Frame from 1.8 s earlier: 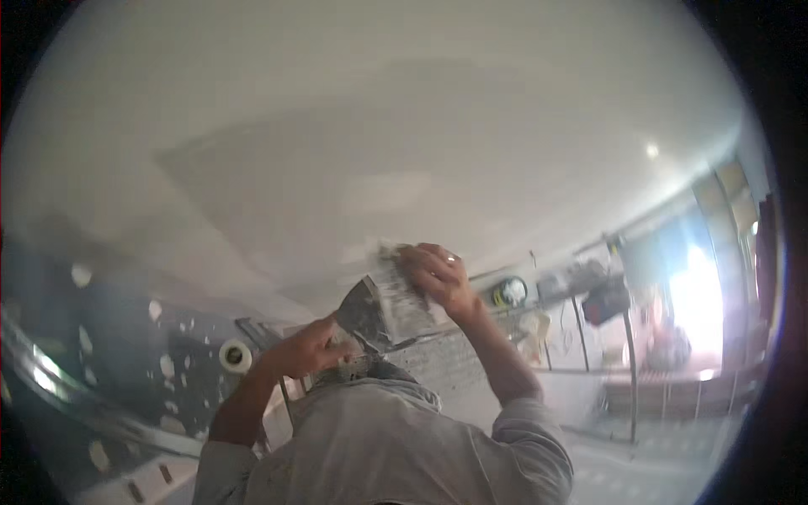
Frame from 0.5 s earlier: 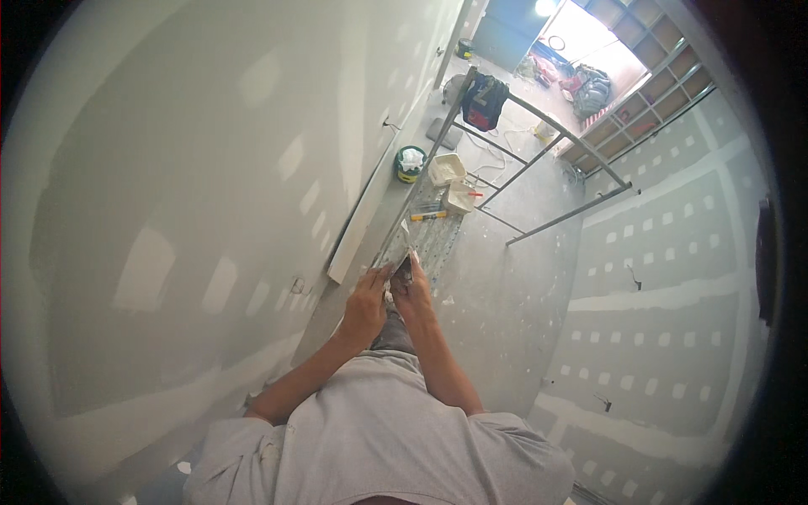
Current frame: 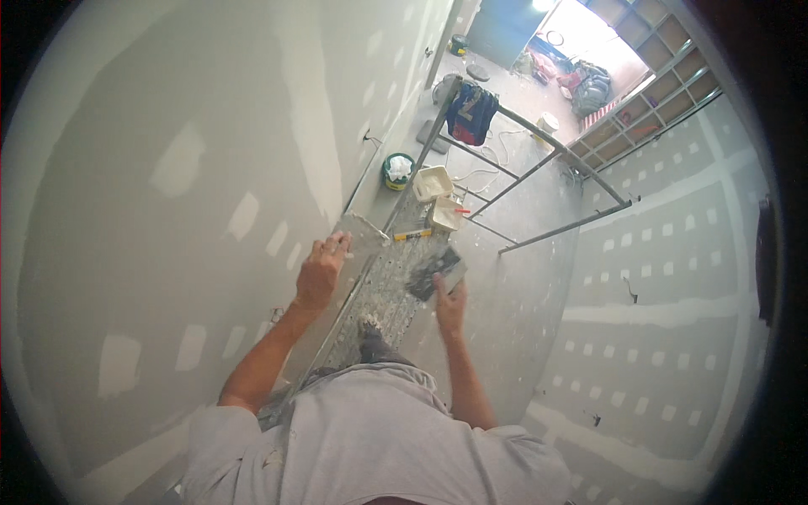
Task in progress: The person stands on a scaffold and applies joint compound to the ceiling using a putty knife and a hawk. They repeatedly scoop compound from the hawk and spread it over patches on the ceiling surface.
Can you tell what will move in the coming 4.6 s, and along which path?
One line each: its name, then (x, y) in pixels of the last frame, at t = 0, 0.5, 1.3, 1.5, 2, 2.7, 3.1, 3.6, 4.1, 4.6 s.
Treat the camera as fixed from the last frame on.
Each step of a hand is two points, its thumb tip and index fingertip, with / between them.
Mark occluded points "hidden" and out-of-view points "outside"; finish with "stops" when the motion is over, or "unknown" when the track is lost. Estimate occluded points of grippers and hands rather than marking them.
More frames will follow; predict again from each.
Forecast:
wide putty knife with yellow-black handle: (352, 242) (348, 243) (419, 170) (417, 161) (391, 159) (473, 96) (473, 100) (445, 88) (400, 80) (337, 99)
rectangular metal scraper blade: (436, 273) (388, 270) (490, 132) (503, 109) (493, 127) (482, 120) (488, 151) (506, 158) (407, 90) (353, 113)
left hand: (334, 260)/(346, 235) (329, 264)/(341, 242) (396, 185)/(411, 169) (400, 171)/(409, 160) (382, 168)/(386, 157) (465, 102)/(467, 97) (464, 106)/(467, 100) (446, 100)/(445, 98) (406, 97)/(406, 95) (353, 119)/(353, 117)
right hand: (435, 277)/(438, 273) (407, 286)/(391, 267) (493, 134)/(495, 123) (503, 110)/(506, 108) (494, 124)/(496, 122) (488, 113)/(494, 117) (490, 147)/(499, 147) (504, 159)/(510, 157) (422, 103)/(412, 82) (376, 118)/(357, 98)

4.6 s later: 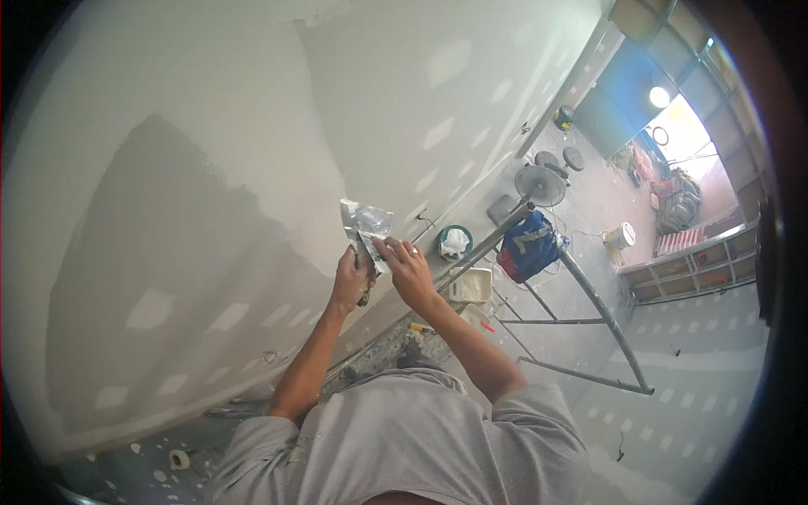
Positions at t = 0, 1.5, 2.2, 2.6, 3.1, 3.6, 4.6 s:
wide putty knife with yellow-black handle: (362, 225) (381, 270) (360, 271) (364, 274) (442, 233) (436, 255) (426, 324)
rectangular metal scraper blade: (374, 250) hidden (449, 304) (392, 301) (545, 200) (545, 270) (464, 350)
left hand: (373, 257)/(374, 254) (359, 308)/(371, 279) (327, 282)/(345, 266) (329, 285)/(350, 269) (400, 246)/(427, 232) (412, 270)/(425, 254) (423, 332)/(422, 334)
right hand: (401, 261)/(383, 235) (391, 250)/(372, 248) (443, 310)/(447, 294) (414, 320)/(397, 303) (543, 205)/(549, 197) (548, 266)/(552, 266) (470, 351)/(471, 351)

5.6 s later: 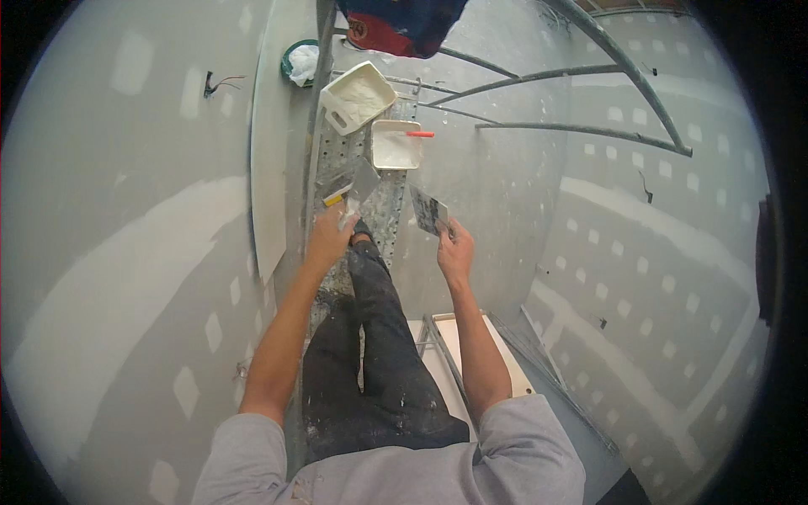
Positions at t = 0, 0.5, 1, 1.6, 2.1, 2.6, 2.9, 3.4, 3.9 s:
wide putty knife with yellow-black handle: (360, 189) (431, 223) (438, 250) (361, 204) (373, 187) (371, 184) (396, 179) (366, 186) (195, 478)
rectangular metal scraper blade: (431, 213) (473, 241) (466, 239) (407, 161) (388, 153) (381, 163) (422, 147) (441, 149) outside
left hand: (355, 218)/(352, 209) (399, 233)/(420, 215) (399, 248)/(425, 237) (365, 219)/(363, 219) (384, 192)/(382, 194) (381, 188)/(379, 190) (388, 186)/(387, 187) (357, 205)/(363, 202) outside/(228, 476)
right hand: (445, 223)/(448, 217) (494, 255)/(492, 248) (491, 258)/(489, 252) (419, 170)/(413, 161) (392, 157)/(386, 149) (384, 167)/(378, 161) (408, 150)/(398, 145) (453, 155)/(438, 140) outside

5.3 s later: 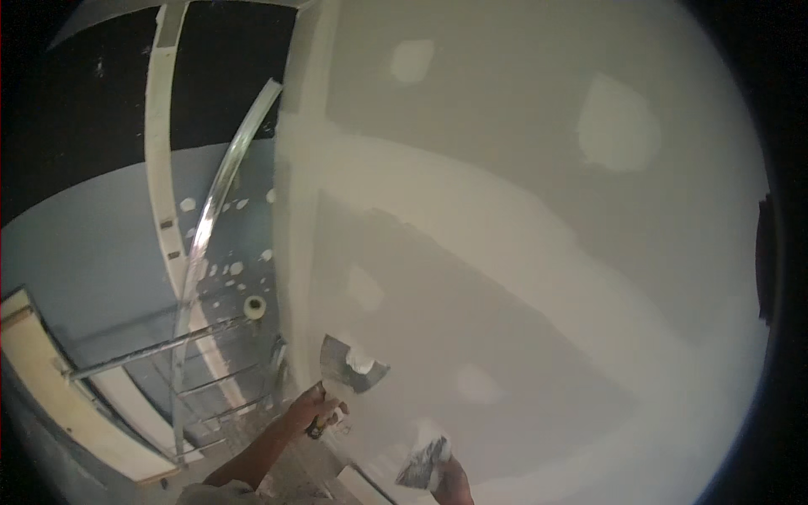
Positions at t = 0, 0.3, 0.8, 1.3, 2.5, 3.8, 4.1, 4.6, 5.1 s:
wide putty knife with yellow-black handle: (348, 371) (293, 342) (276, 292) (288, 275) (269, 308) (289, 302) stops
rectangular metal scraper blade: (425, 462) (363, 415) (520, 280) hidden hidden hidden hidden hidden hidden
left hand: (336, 400)/(342, 391) (296, 371)/(296, 366) (267, 310)/(269, 309) (281, 298)/(284, 298) (267, 328)/(274, 337) (281, 321)/(285, 325) stops
right hand: (438, 454)/(430, 442) (376, 408)/(366, 403) (508, 311)/(528, 295) unknown

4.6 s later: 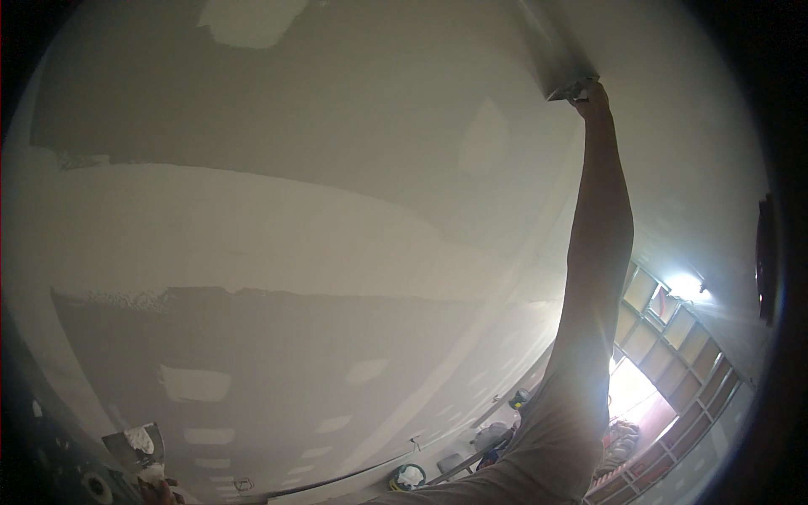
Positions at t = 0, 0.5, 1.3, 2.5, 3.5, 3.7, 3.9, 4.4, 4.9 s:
wide putty knife with yellow-black handle: (138, 451) (138, 449) (144, 449) (146, 451) (217, 442) (226, 457) (224, 465) (208, 466) (216, 460)
rectangular metal scraper blade: (571, 88) (572, 77) (576, 55) outside (290, 452) (275, 480) (303, 498) (521, 216) (592, 91)
left hand: (164, 481)/(164, 478) (160, 479)/(163, 477) (165, 480)/(169, 478) (165, 480)/(164, 472) (211, 480)/(216, 462) (227, 485)/(229, 478) (222, 490)/(223, 486) (198, 499)/(196, 495) (203, 493)/(205, 490)
right hand: (577, 77)/(579, 71) (578, 63)/(577, 59) (582, 34)/(578, 34) outside (333, 463)/(283, 447) (310, 486)/(270, 471) (312, 504)/(286, 492) (546, 226)/(532, 213) (605, 88)/(600, 90)

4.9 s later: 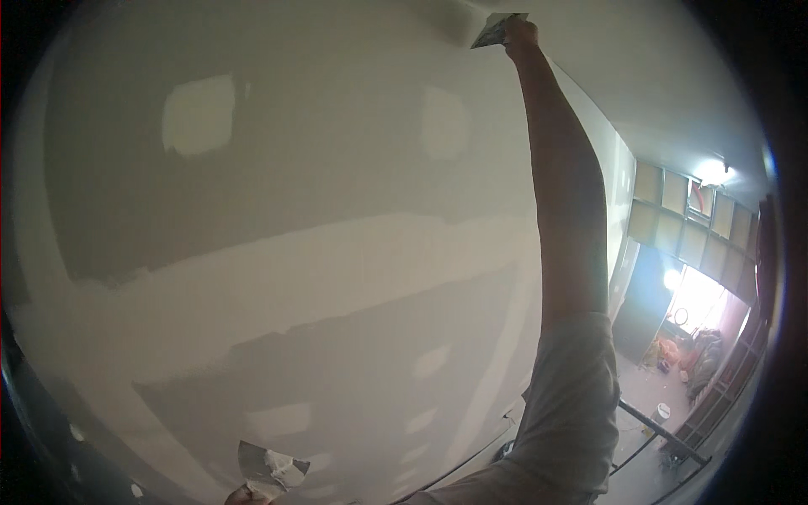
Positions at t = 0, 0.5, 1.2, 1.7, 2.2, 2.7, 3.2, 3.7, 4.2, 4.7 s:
wide putty knife with yellow-black handle: (269, 471) (286, 474) (270, 483) (222, 489) (204, 499) (201, 500) (207, 491) (243, 488) (238, 484) (214, 490)
rectangular metal scraper blade: (497, 29) (477, 23) outside outside outside outside (455, 3) outside outside outside
left hand: (261, 496)/(264, 495) (281, 496)/(286, 497) outside outside outside outside outside outside outside outside
right hand: (506, 19)/(506, 22) outside outside outside outside outside outside outside outside outside

